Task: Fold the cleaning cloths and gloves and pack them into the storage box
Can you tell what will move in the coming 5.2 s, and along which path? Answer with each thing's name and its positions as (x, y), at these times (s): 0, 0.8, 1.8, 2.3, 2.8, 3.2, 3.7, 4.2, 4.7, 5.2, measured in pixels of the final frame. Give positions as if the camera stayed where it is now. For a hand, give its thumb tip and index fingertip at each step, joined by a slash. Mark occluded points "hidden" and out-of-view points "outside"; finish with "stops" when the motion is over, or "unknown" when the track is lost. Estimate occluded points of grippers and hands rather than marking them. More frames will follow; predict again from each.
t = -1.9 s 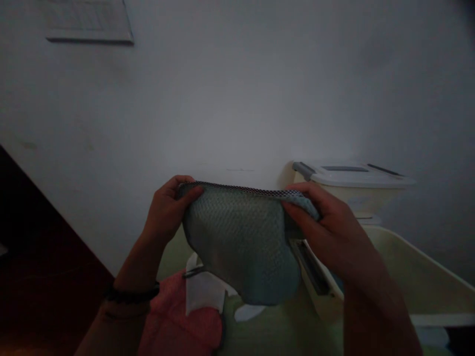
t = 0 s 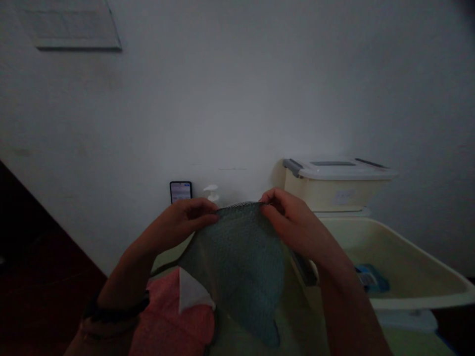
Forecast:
green cleaning cloth with checkered trim: (240, 262) (233, 245) (233, 237) (240, 249) (244, 254) (246, 252) (241, 260) (241, 260) (242, 257) (247, 232)
left hand: (221, 217)/(220, 219) (199, 223)/(197, 221) (209, 186)/(204, 193) (235, 214)/(243, 215) (234, 218)/(239, 214) (224, 222)/(221, 211) (214, 234)/(200, 231) (215, 234)/(204, 229) (211, 232)/(200, 229) (205, 211)/(200, 203)
right hand: (263, 208)/(260, 209) (277, 196)/(275, 199) (267, 198)/(266, 202) (244, 205)/(246, 206) (244, 214)/(242, 212) (265, 216)/(258, 216) (272, 229)/(260, 212) (259, 236)/(261, 217) (262, 229)/(262, 236) (267, 200)/(273, 194)

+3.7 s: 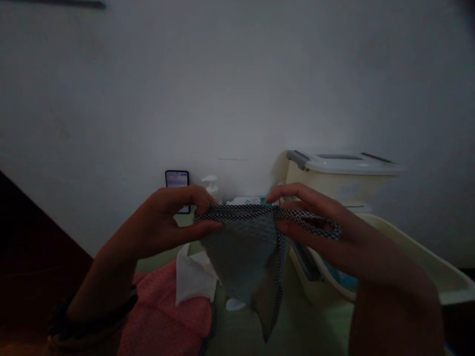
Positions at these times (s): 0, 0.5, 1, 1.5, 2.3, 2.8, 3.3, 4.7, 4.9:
green cleaning cloth with checkered trim: (245, 257) (245, 257) (245, 254) (251, 226) (243, 243) (242, 253) (240, 244) (234, 272) (234, 275)
left hand: (214, 228)/(198, 225) (216, 228)/(203, 222) (211, 226)/(198, 222) (204, 202)/(199, 193) (215, 214)/(210, 210) (206, 216)/(205, 216) (206, 207)/(204, 203) (239, 226)/(240, 215) (242, 230)/(245, 225)
right hand: (279, 223)/(266, 205) (265, 231)/(267, 210) (268, 223)/(267, 230) (274, 192)/(282, 185) (253, 207)/(260, 204) (265, 210)/(277, 218) (265, 205)/(262, 202) (261, 237)/(255, 228) (259, 236)/(252, 231)

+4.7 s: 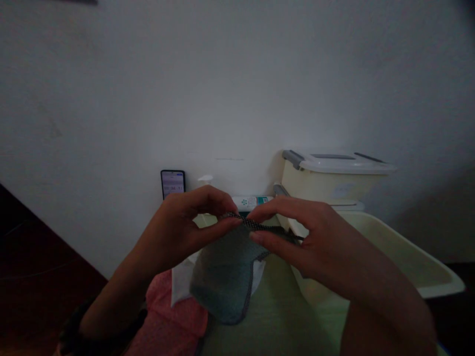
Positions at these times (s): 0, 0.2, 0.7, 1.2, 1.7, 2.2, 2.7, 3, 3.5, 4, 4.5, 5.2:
green cleaning cloth with checkered trim: (229, 270) (228, 273) (230, 272) (228, 269) (231, 269) (232, 268) (236, 268) (248, 263) (261, 243) (256, 241) (255, 228) (239, 229)
left hand: (234, 224)/(235, 214) (236, 229)/(240, 224) (238, 231)/(245, 220) (238, 226)/(241, 221) (238, 223)/(236, 222) (239, 222)/(239, 220) (242, 227)/(241, 222) (245, 234)/(242, 233) (236, 249)/(234, 251) (227, 250)/(238, 248) (199, 245)/(207, 240) (179, 251)/(179, 253)
right hand: (255, 235)/(249, 226) (253, 234)/(246, 229) (251, 227)/(246, 228) (248, 224)/(243, 224) (249, 220)/(242, 222) (245, 213)/(246, 222) (254, 202)/(251, 208) (272, 189)/(270, 192) (301, 172)/(297, 180) (315, 165)/(310, 173) (318, 163)/(312, 171) (285, 171)/(282, 177)

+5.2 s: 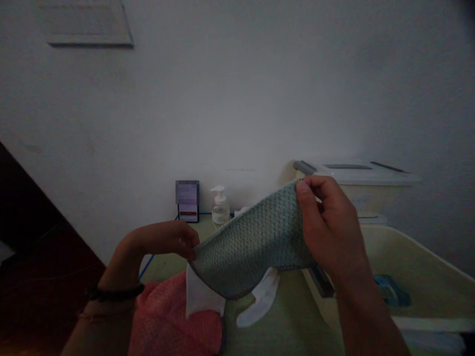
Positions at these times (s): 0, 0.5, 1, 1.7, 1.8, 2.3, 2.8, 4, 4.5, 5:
green cleaning cloth with checkered trim: (254, 241) (250, 265) (246, 257) (252, 246) (252, 252) (254, 257) (248, 255) (248, 250) (244, 253) (243, 251)
left hand: (195, 260)/(195, 262) (244, 231)/(248, 221) (228, 202)/(224, 210) (231, 214)/(219, 205) (231, 215)/(219, 207) (233, 211)/(230, 210) (230, 207)/(228, 212) (236, 207)/(236, 206) (240, 216)/(241, 207) (241, 217)/(241, 212)
right hand: (299, 184)/(296, 191) (248, 216)/(246, 220) (248, 237)/(252, 232) (269, 208)/(271, 201) (267, 211)/(269, 205) (261, 217)/(272, 210) (269, 207)/(277, 206) (261, 213)/(259, 203) (252, 212)/(244, 209) (246, 216)/(242, 215)

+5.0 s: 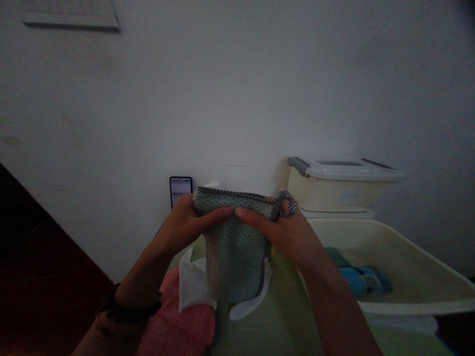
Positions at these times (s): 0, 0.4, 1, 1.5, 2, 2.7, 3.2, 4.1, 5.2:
green cleaning cloth with checkered trim: (235, 245) (236, 247) (235, 247) (204, 258) (200, 284) (205, 264) (224, 249) (205, 266) (225, 261)
left hand: (234, 212)/(234, 207) (234, 211)/(233, 206) (231, 215)/(233, 210) (224, 203)/(223, 207) (195, 269)/(217, 247) (207, 257)/(216, 240) (208, 255)/(216, 249) unknown
right hand: (238, 211)/(235, 210) (238, 212)/(236, 214) (237, 209)/(235, 217) (241, 216)/(236, 213) (237, 224)/(233, 224) (229, 235)/(226, 231) (233, 239)/(229, 235) (232, 269)/(205, 253) (255, 233)/(245, 233)

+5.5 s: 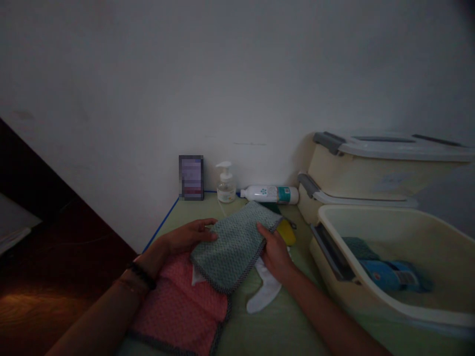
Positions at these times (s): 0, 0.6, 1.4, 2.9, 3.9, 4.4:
green cleaning cloth with checkered trim: (234, 245) (234, 245) (233, 246) (248, 217) (252, 223) (253, 228)
left hand: (219, 239)/(226, 230) (218, 235)/(224, 231) (219, 236)/(226, 233) (226, 178)/(227, 172) (232, 176)/(227, 174) (233, 183)/(228, 180)
right hand: (257, 224)/(259, 219) (257, 224)/(258, 220) (257, 226)/(257, 221) (260, 184)/(249, 180) (280, 171)/(273, 178) (279, 187)/(278, 184)

